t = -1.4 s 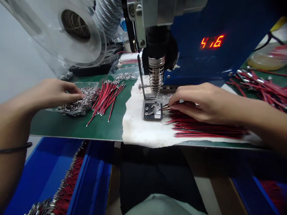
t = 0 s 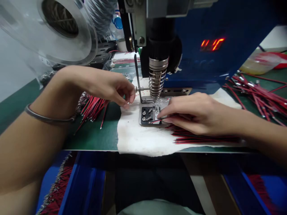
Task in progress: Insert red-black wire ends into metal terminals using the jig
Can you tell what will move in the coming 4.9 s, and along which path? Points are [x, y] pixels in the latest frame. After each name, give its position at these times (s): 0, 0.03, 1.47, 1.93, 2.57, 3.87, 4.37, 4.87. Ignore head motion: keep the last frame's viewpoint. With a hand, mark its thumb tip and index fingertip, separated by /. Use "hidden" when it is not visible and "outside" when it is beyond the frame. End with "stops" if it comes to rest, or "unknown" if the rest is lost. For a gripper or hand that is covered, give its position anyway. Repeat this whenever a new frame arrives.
small metal terminal: [128, 103] [128, 104] [138, 114] [133, 111] [132, 112] [141, 111] stops
red-black wire: [165, 118] [165, 118] [171, 128] [172, 125] [168, 119] [167, 117] [166, 119] [171, 111]
left hand: [129, 106]/[126, 104] [129, 107]/[126, 104] [134, 112]/[133, 111] [132, 112]/[131, 112] [131, 114]/[127, 117] [142, 117]/[134, 122] stops
right hand: [168, 119]/[160, 120] [168, 119]/[160, 120] [174, 125]/[172, 127] [172, 121]/[169, 123] [171, 118]/[169, 120] [174, 114]/[173, 118] [172, 117]/[168, 118] [171, 111]/[168, 113]

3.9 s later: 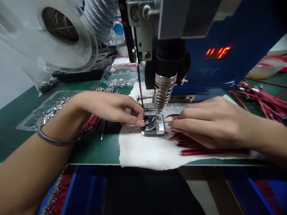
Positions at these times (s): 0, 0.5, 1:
red-black wire: [172, 128] [171, 130] [176, 122]
right hand: [180, 125]/[179, 129] [178, 129]/[173, 129] [176, 122]/[173, 123]

